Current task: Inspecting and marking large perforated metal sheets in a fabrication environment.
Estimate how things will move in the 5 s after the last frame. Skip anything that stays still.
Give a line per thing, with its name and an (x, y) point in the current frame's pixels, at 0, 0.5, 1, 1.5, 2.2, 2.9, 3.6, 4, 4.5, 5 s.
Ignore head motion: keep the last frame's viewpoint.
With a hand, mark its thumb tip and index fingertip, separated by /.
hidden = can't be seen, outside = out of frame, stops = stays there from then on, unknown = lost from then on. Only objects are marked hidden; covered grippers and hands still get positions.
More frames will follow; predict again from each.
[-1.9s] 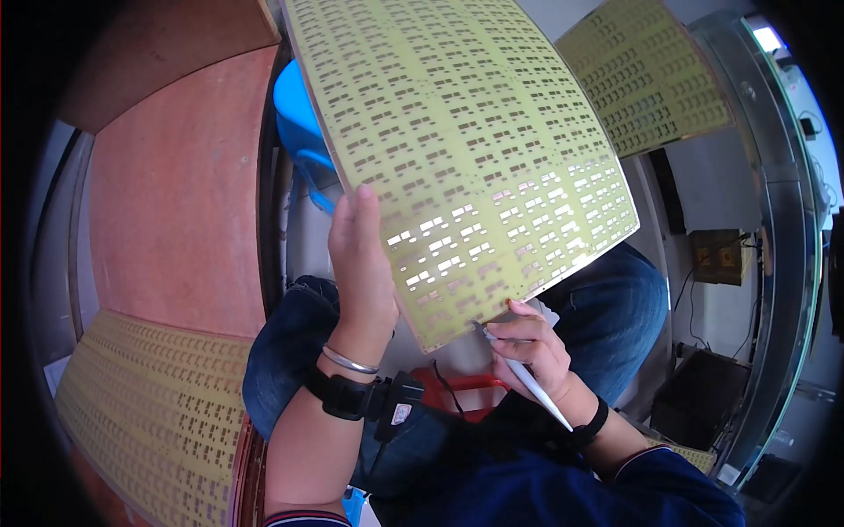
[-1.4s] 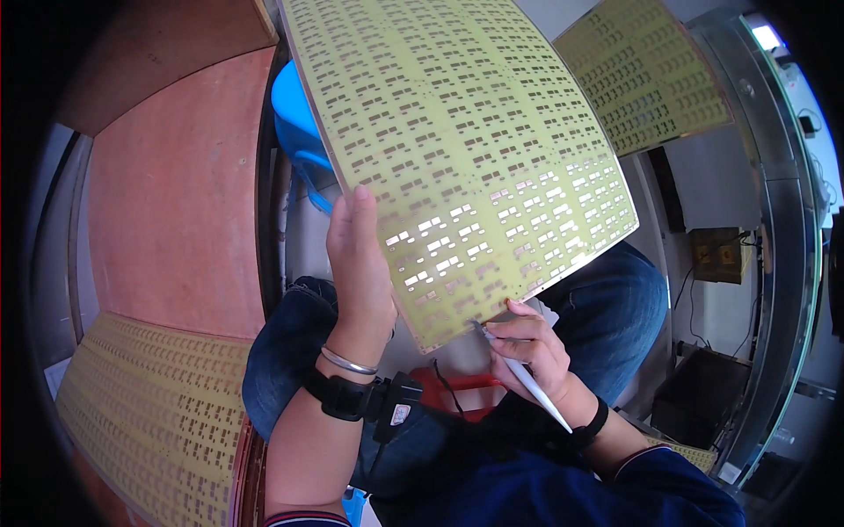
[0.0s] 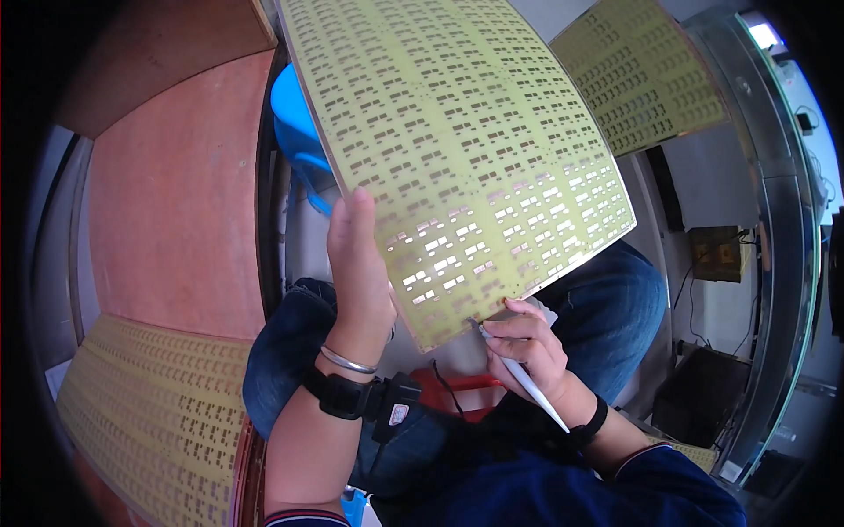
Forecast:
yellow-green sheet with copper pattern: (451, 128) (452, 127) (450, 128) (454, 124) (453, 125) (455, 122) (454, 113) (444, 94) (469, 105) (511, 126)
white pen-style craft knife: (525, 382) (526, 383) (524, 383) (526, 382) (532, 382) (531, 382) (537, 383) (548, 362) (609, 373) (654, 385)
left hand: (359, 193)/(380, 183) (359, 191)/(382, 181) (359, 191)/(382, 183) (360, 192)/(379, 181) (358, 192)/(380, 180) (360, 193)/(379, 181) (366, 190)/(387, 191) (379, 189)/(400, 181) (402, 225)/(400, 199) (412, 294)/(400, 252)
right hand: (487, 343)/(493, 343) (491, 342)/(496, 344) (489, 342)/(495, 344) (486, 340)/(494, 344) (489, 345)/(497, 344) (496, 345)/(498, 346) (499, 341)/(504, 342) (511, 331)/(517, 330) (573, 354)/(584, 347) (626, 366)/(628, 360)

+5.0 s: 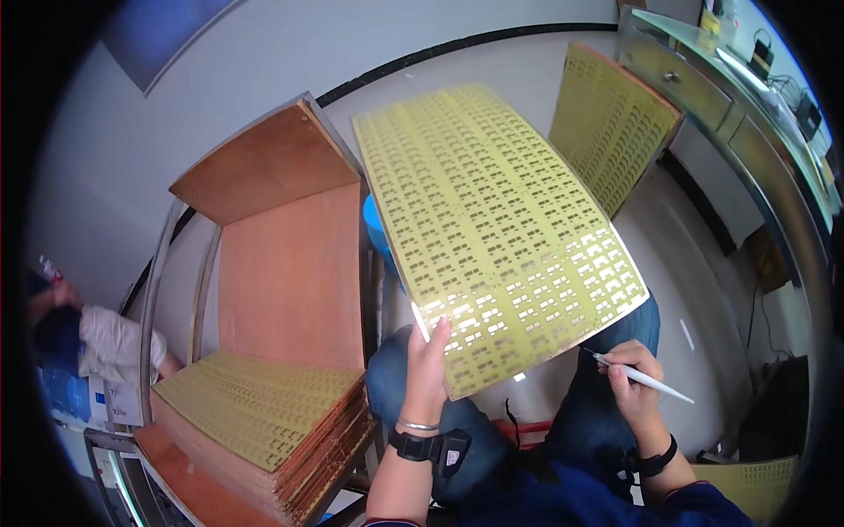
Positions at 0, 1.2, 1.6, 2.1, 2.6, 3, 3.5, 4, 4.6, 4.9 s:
yellow-green sheet with copper pattern: (491, 217) (486, 242) (483, 248) (479, 245) (477, 250) (478, 255) (482, 265) stops
white pen-style craft knife: (641, 378) (537, 422) (553, 404) (549, 415) (546, 420) (553, 405) (555, 401) (554, 408) stops
left hand: (444, 318)/(443, 300) (439, 338)/(441, 322) stops
right hand: (608, 362)/(610, 358) (514, 407)/(500, 403) (523, 402)/(513, 392) (516, 414)/(507, 408) (513, 414)/(505, 403) (513, 409)/(506, 402) (506, 402)/(511, 399) stops

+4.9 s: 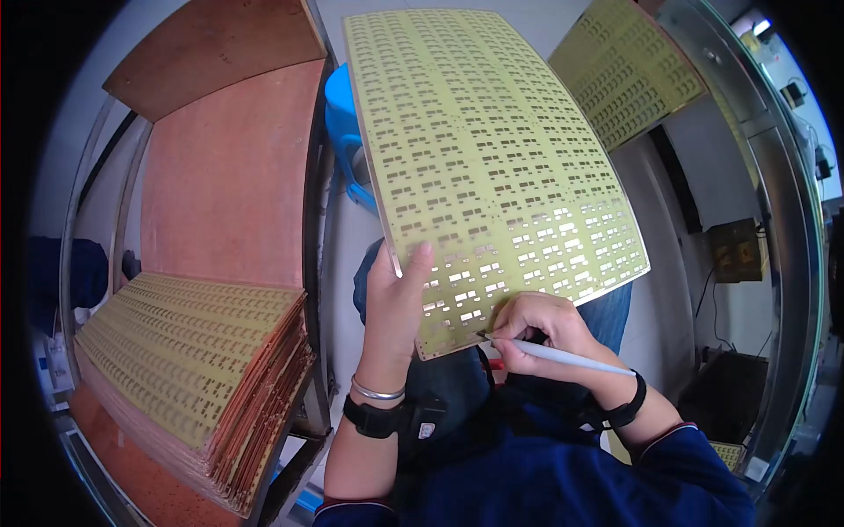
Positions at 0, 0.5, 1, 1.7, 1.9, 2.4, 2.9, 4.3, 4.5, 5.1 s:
yellow-green sheet with copper pattern: (487, 161) (487, 161) (486, 161) (487, 160) (489, 160) (489, 161) (489, 161) (527, 158) (537, 154) (530, 144)
white pen-style craft knife: (559, 356) (563, 350) (561, 352) (562, 353) (563, 353) (561, 356) (560, 360) (673, 297) (677, 299) (667, 265)
right hand: (497, 344)/(511, 341) (502, 341)/(515, 340) (501, 341)/(513, 340) (501, 344)/(516, 341) (503, 342)/(516, 342) (504, 346)/(517, 345) (504, 345)/(517, 344) (655, 260)/(647, 252) (657, 264)/(650, 255) (643, 229)/(620, 212)

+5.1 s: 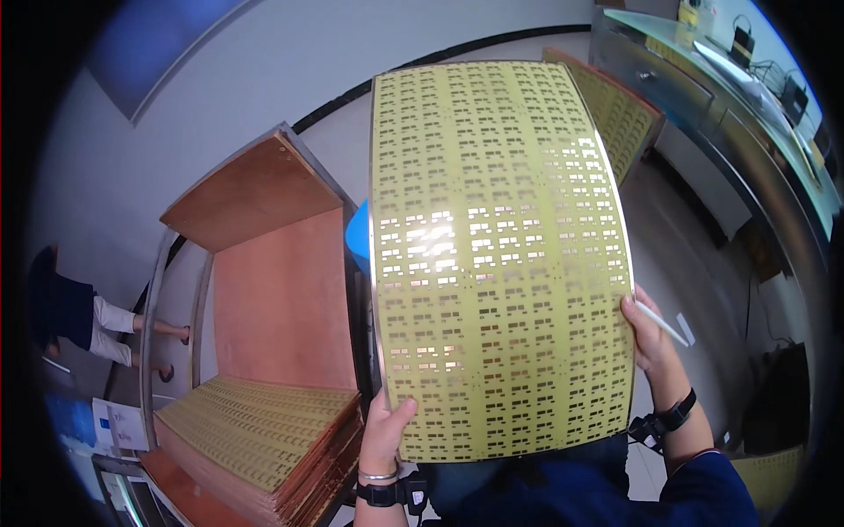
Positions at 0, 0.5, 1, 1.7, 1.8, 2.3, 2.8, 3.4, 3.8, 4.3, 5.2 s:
yellow-green sheet with copper pattern: (501, 257) (491, 224) (526, 277) (566, 291) (568, 288) (574, 281) (573, 273) (617, 375) (535, 333) (452, 277) (391, 246)
white pen-style craft knife: (658, 321) (622, 345) (723, 338) (744, 365) (742, 367) (738, 355) (726, 353) (739, 265) (734, 327) (693, 325) (647, 302)
left hand: (414, 399)/(410, 373) (364, 418)/(378, 379) (354, 382)/(362, 373) (349, 375)/(360, 365) (351, 371)/(359, 361) (313, 331)/(324, 314) (278, 312)/(288, 287) (243, 379)/(245, 350) (264, 388)/(272, 359) (315, 370)/(334, 331) (342, 377)/(370, 346)
right hand: (624, 298)/(605, 284) (595, 311)/(582, 283) (702, 295)/(696, 269) (736, 327)/(731, 293) (735, 327)/(729, 293) (728, 322)/(716, 300) (708, 322)/(699, 321) (731, 290)/(730, 279) (724, 273)/(702, 247) (654, 273)/(636, 253) (613, 266)/(592, 251)

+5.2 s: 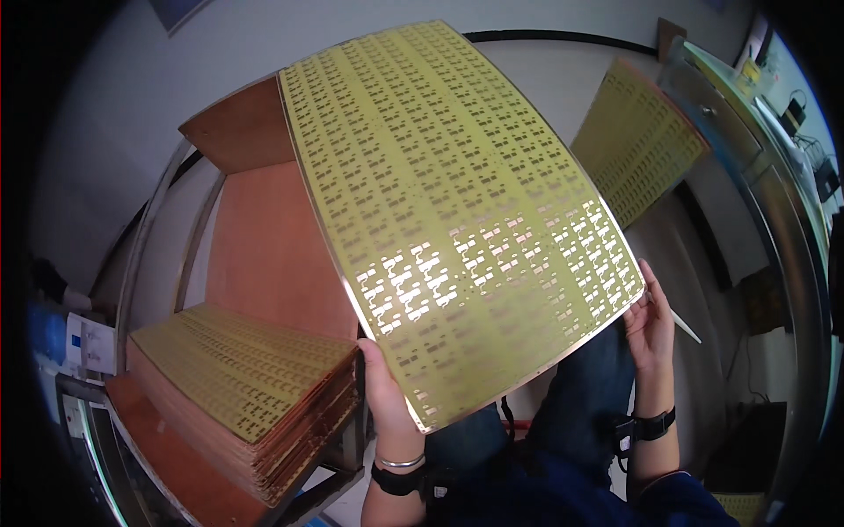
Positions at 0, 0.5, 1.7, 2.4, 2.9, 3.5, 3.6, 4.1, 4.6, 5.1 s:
yellow-green sheet with copper pattern: (448, 204) (487, 200) (541, 208) (566, 201) (558, 190) (568, 206) (575, 213) (560, 214) (556, 216) (542, 226)
white pen-style craft knife: (681, 323) (691, 318) (682, 316) (719, 308) (679, 336) (734, 356) (734, 358) (728, 349) (715, 365) (718, 364)
left hand: (359, 342)/(396, 312) (356, 339)/(378, 315) (345, 344)/(348, 318) (415, 371)/(403, 323) (543, 354)/(541, 306) (391, 329)/(397, 298) (374, 329)/(385, 299) (340, 321)/(354, 299) (356, 342)/(373, 313) (353, 339)/(363, 325)
right hand: (656, 281)/(637, 263) (667, 281)/(648, 261) (660, 284)/(635, 259) (694, 267)/(674, 243) (659, 291)/(637, 263) (724, 313)/(709, 288) (725, 316)/(706, 292) (713, 314)/(691, 290) (691, 350)/(683, 320) (691, 354)/(680, 332)

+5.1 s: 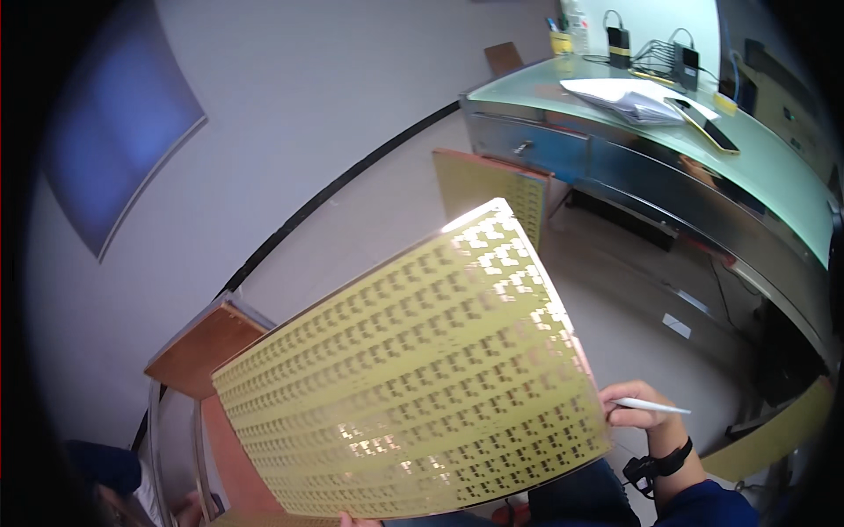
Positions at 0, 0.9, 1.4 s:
yellow-green sheet with copper pattern: (422, 382) (295, 401) (251, 522)
white pen-style craft knife: (646, 404) (479, 365) (341, 508)
left hand: (342, 511)/(346, 498) (290, 523)/(278, 512) outside/(404, 511)
right hand: (607, 417)/(588, 403) (415, 349)/(402, 347) (319, 516)/(319, 516)

